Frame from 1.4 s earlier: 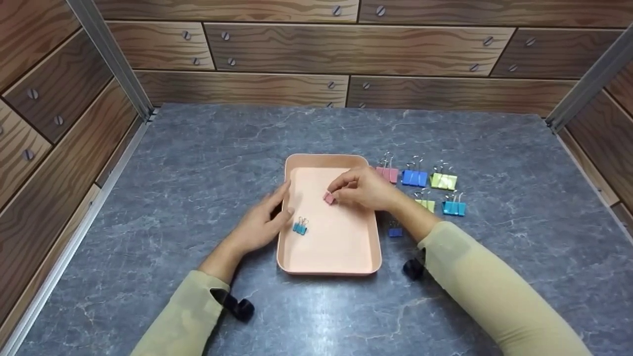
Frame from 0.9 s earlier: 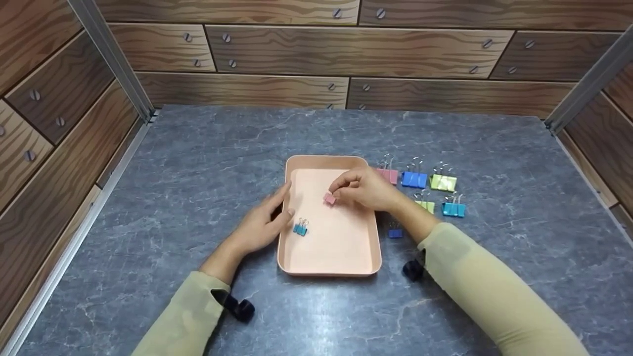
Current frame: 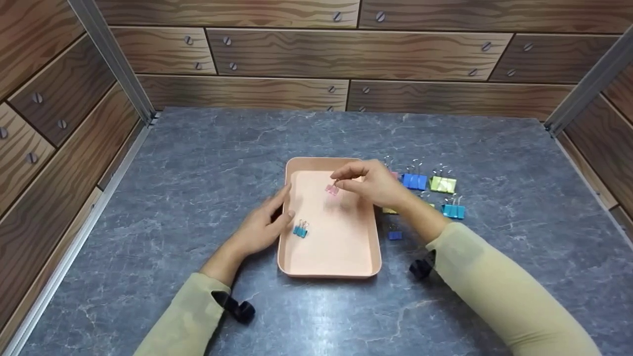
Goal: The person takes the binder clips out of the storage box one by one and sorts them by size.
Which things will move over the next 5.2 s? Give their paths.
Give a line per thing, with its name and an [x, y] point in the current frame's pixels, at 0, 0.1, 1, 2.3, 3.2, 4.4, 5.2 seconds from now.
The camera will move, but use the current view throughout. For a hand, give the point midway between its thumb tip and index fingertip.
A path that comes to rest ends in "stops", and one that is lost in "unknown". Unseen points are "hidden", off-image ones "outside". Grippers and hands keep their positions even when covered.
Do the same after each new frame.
small pink binder clip: [332, 190] [334, 189] [384, 208] [425, 233] stops
right hand: [343, 187] [344, 186] [394, 203] [429, 228] [430, 231] [434, 226] [365, 203]

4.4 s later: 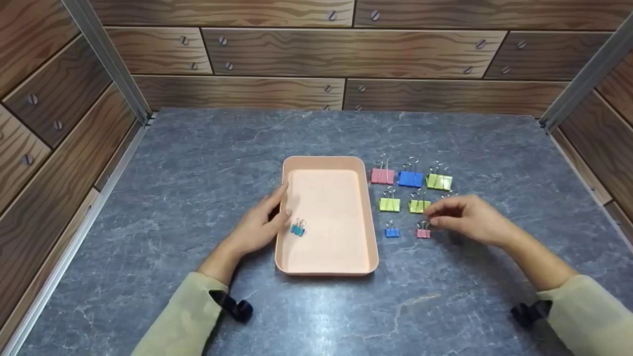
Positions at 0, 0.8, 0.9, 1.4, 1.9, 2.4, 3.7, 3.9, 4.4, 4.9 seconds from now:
small teal binder clip: [298, 229] [298, 229] [298, 229] [298, 229] [298, 229] [298, 229] [304, 226] [318, 219] [386, 208] [433, 215]
right hand: [431, 223] [362, 201] [351, 201] [322, 209] [313, 216] [307, 222] [314, 219] [328, 213] [392, 202] [438, 209]

